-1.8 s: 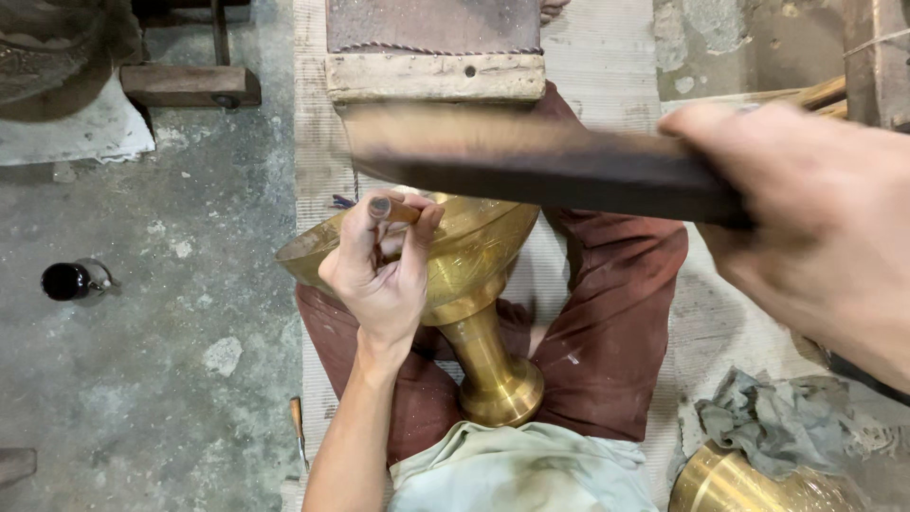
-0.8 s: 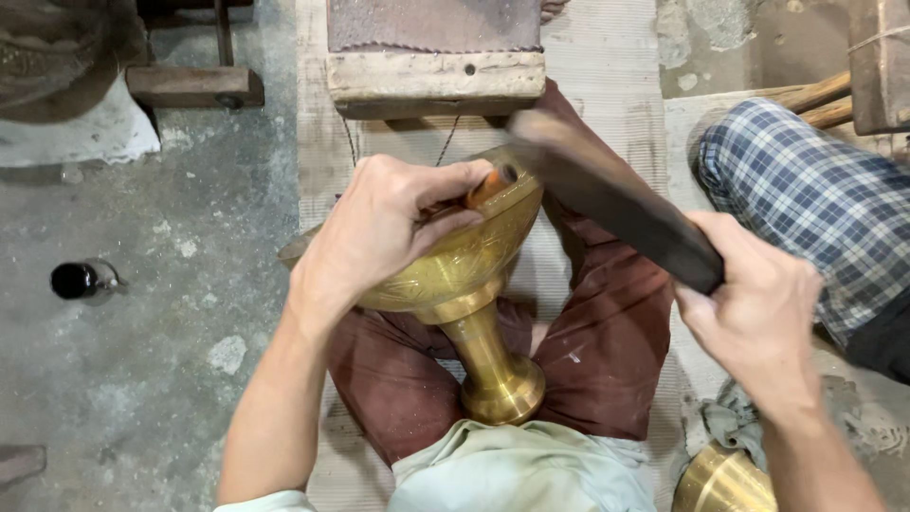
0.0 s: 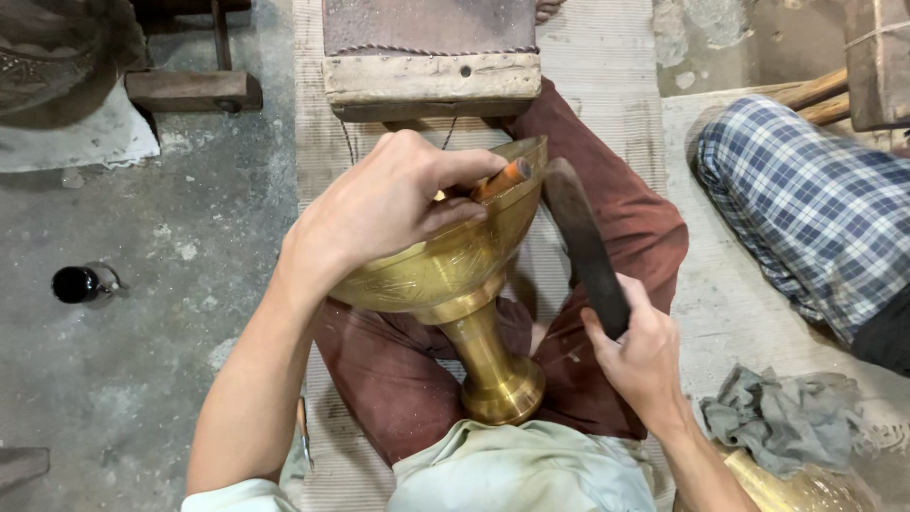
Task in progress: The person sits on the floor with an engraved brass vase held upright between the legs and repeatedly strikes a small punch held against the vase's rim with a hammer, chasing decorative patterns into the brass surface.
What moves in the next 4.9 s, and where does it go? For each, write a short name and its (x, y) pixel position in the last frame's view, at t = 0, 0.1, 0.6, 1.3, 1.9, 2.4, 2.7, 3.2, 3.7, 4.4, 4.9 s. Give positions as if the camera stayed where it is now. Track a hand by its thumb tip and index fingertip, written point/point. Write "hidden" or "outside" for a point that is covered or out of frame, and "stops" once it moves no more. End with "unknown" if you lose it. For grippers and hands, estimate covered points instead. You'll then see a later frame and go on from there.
dark wooden mallet stick: (597, 277) (585, 276) (633, 268) (606, 231) (651, 242) (671, 279) (596, 285) (615, 298) (606, 274) (634, 211) (653, 158)
small orange-handled punch: (499, 181) (499, 181) (510, 192) (439, 188) (481, 192) (495, 225) (495, 229) (493, 233) (465, 184) (469, 189) (442, 190)
left hand: (484, 208)/(507, 165) (480, 209)/(505, 163) (488, 219)/(515, 177) (442, 214)/(431, 160) (470, 222)/(486, 171) (461, 240)/(506, 206) (463, 245)/(504, 217) (461, 248)/(505, 221) (460, 215)/(474, 170) (457, 219)/(470, 177) (448, 216)/(438, 168)
right hand: (587, 309)/(606, 276) (585, 307)/(602, 270) (610, 269)/(635, 235) (640, 257)/(621, 199) (635, 263)/(650, 214) (604, 304)/(640, 269) (604, 304)/(621, 281) (606, 308)/(634, 280) (600, 303)/(620, 257) (641, 239)/(664, 182) (655, 184)/(651, 117)

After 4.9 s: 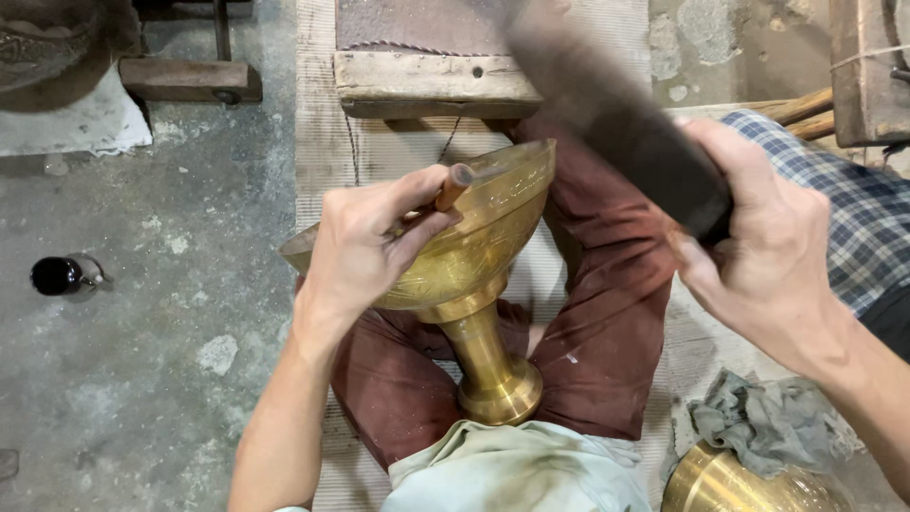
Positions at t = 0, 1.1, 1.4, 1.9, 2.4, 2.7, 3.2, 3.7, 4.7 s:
dark wooden mallet stick: (661, 164) (597, 255) (638, 244) (636, 215) (636, 167) (576, 141) (637, 165) (533, 141) (691, 260)
small orange-handled punch: (451, 189) (474, 190) (487, 202) (479, 197) (440, 192) (399, 208) (383, 219) (404, 204) (497, 215)
left hand: (455, 215)/(449, 167) (464, 217)/(479, 169) (465, 224)/(490, 180) (464, 224)/(483, 175) (444, 214)/(439, 169) (420, 216)/(399, 195) (420, 211)/(382, 203) (430, 207)/(417, 201) (474, 238)/(500, 199)
right hand: (661, 190)/(662, 124) (636, 283)/(622, 234) (646, 266)/(661, 229) (663, 236)/(666, 193) (677, 184)/(675, 136) (663, 155)/(619, 117) (668, 155)/(624, 113) (613, 151)/(603, 90) (611, 281)/(630, 264)

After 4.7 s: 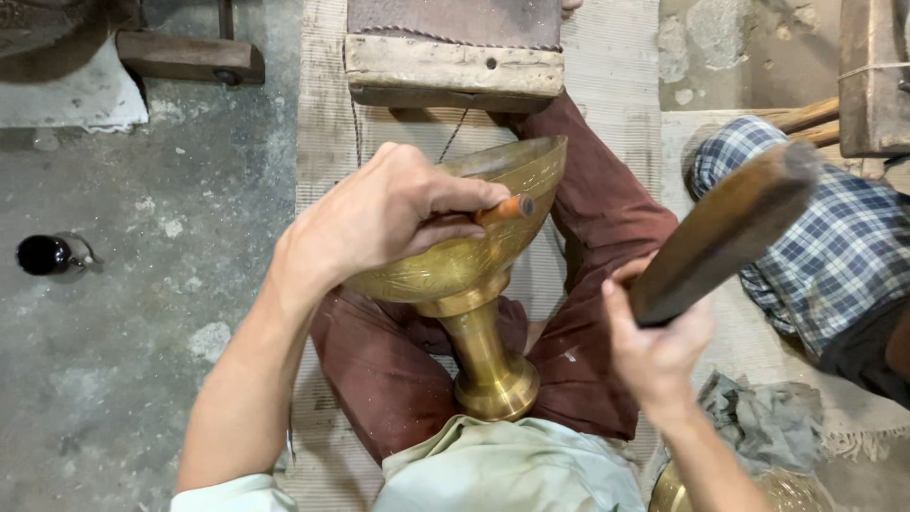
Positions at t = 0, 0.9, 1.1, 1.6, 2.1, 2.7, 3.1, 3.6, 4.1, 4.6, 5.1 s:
dark wooden mallet stick: (694, 263) (679, 260) (677, 265) (625, 271) (696, 197) (620, 269) (602, 282) (608, 284) (641, 292) (624, 294) (605, 248)
small orange-handled punch: (505, 210) (503, 190) (508, 196) (471, 177) (428, 187) (488, 209) (492, 226) (491, 235) (487, 235) (488, 237) (466, 183)
left hand: (480, 232)/(508, 194) (481, 215)/(518, 166) (484, 212)/(523, 176) (455, 202)/(488, 164) (441, 204)/(427, 161) (466, 229)/(498, 188) (460, 241)/(507, 211) (464, 240)/(503, 212) (461, 248)/(499, 217) (452, 246)/(494, 221) (456, 214)/(473, 165)
right hand: (613, 282)/(633, 265) (612, 279)/(642, 249) (625, 273)/(660, 250) (619, 293)/(638, 252) (666, 231)/(685, 179) (641, 290)/(655, 253) (619, 300)/(636, 274) (627, 300)/(641, 269) (620, 296)/(645, 275) (624, 312)/(636, 270) (637, 285)/(635, 224)

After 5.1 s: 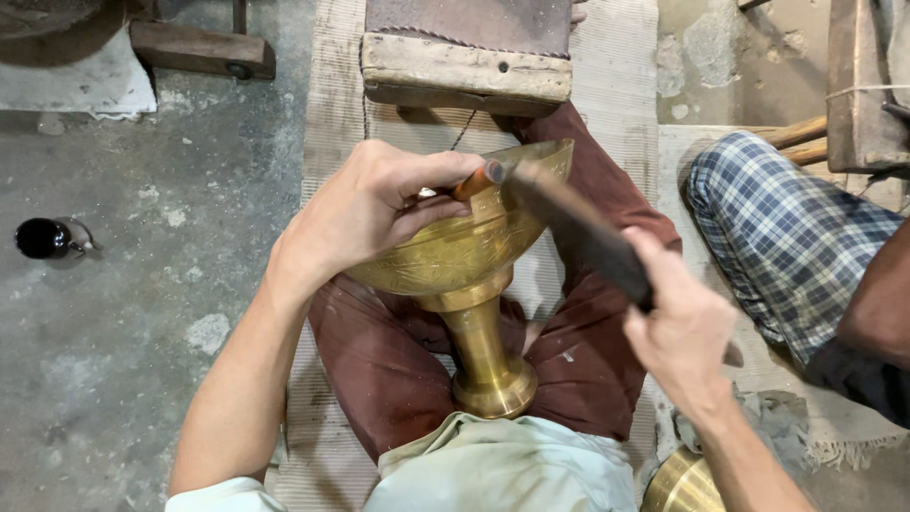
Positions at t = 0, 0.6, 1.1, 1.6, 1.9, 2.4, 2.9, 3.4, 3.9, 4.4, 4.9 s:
dark wooden mallet stick: (604, 252) (689, 197) (729, 144) (626, 154) (655, 136) (615, 183) (589, 189) (594, 268) (602, 261) (673, 249) (704, 205)
small orange-handled punch: (476, 181) (469, 183) (426, 181) (425, 184) (429, 179) (343, 207) (444, 177) (528, 146) (550, 151) (555, 165) (547, 156)
left hand: (465, 211)/(484, 163) (453, 212)/(468, 167) (433, 201)/(430, 162) (439, 201)/(431, 163) (437, 202)/(431, 164) (354, 234)/(345, 194) (445, 206)/(439, 166) (519, 181)/(540, 127) (529, 187)/(566, 131) (524, 176)/(567, 146) (527, 180)/(555, 138)
right hand: (634, 289)/(634, 228) (674, 229)/(677, 181) (692, 191)/(731, 106) (650, 160)/(643, 116) (672, 165)/(656, 115) (573, 246)/(590, 195) (552, 228)/(567, 189) (565, 303)/(579, 293) (587, 284)/(612, 265) (647, 263)/(677, 245) (680, 252)/(712, 225)

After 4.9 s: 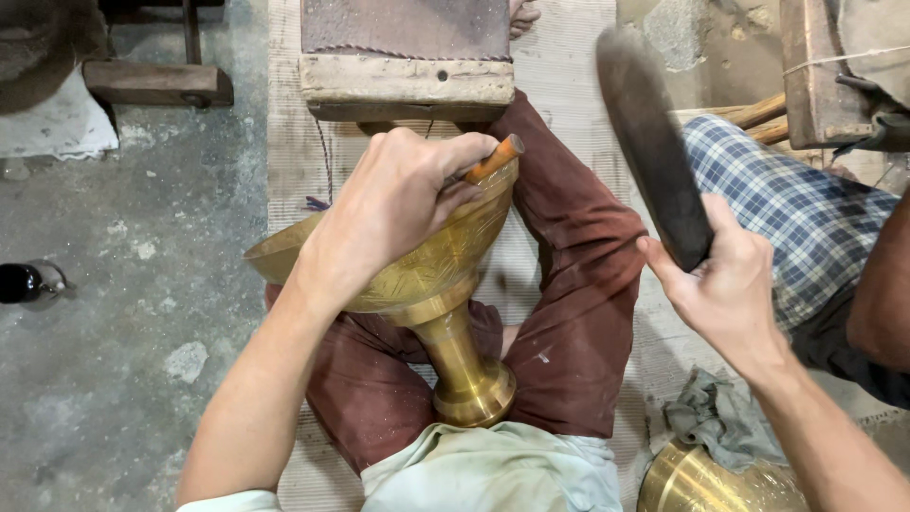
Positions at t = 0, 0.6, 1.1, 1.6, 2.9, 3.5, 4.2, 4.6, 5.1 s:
dark wooden mallet stick: (668, 192) (653, 162) (650, 171) (646, 166) (589, 279) (635, 261) (573, 255) (642, 221) (638, 283)
small orange-handled punch: (493, 159) (436, 168) (418, 176) (451, 163) (512, 184) (511, 172) (450, 161) (476, 166) (505, 197)
left hand: (478, 185)/(498, 142) (452, 186)/(436, 148) (443, 181)/(417, 159) (460, 182)/(452, 142) (486, 209)/(520, 181) (482, 197)/(529, 153) (452, 194)/(448, 126) (464, 200)/(479, 147) (473, 221)/(520, 181)
right hand: (649, 241)/(678, 212) (694, 179)/(697, 131) (679, 185)/(672, 147) (687, 188)/(687, 141) (576, 317)/(599, 294) (597, 290)/(623, 267) (596, 296)/(597, 250) (641, 260)/(658, 219) (584, 323)/(609, 297)

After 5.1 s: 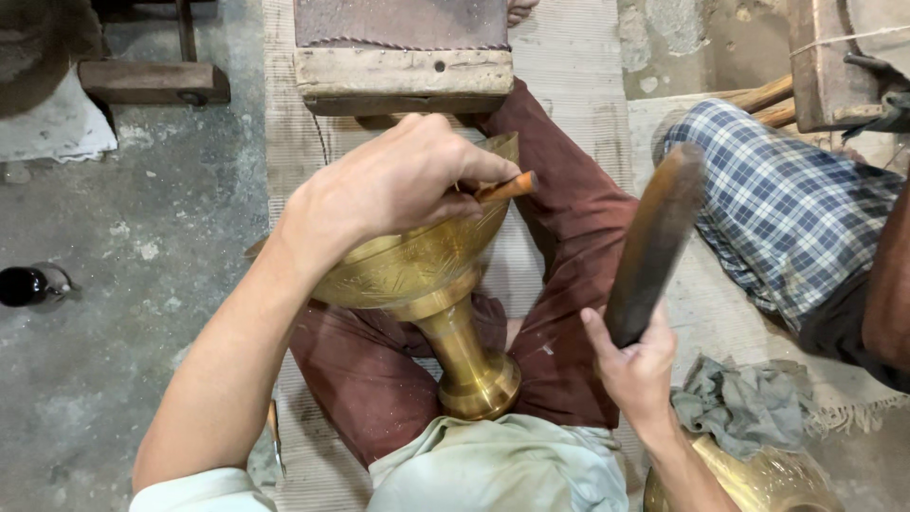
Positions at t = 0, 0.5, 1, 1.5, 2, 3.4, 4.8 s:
dark wooden mallet stick: (643, 273) (588, 284) (619, 296) (590, 283) (669, 230) (646, 192) (630, 193)
small orange-handled punch: (506, 189) (506, 200) (506, 205) (501, 198) (489, 160) (417, 155) (449, 167)
left hand: (475, 214)/(521, 172) (468, 218)/(506, 193) (469, 224)/(512, 202) (470, 222)/(505, 188) (471, 190)/(501, 136) (437, 174)/(418, 129) (452, 196)/(453, 146)
right hand: (589, 314)/(613, 288) (580, 322)/(605, 298) (586, 324)/(611, 304) (585, 324)/(609, 293) (608, 282)/(641, 253) (685, 231)/(678, 181) (680, 220)/(684, 174)

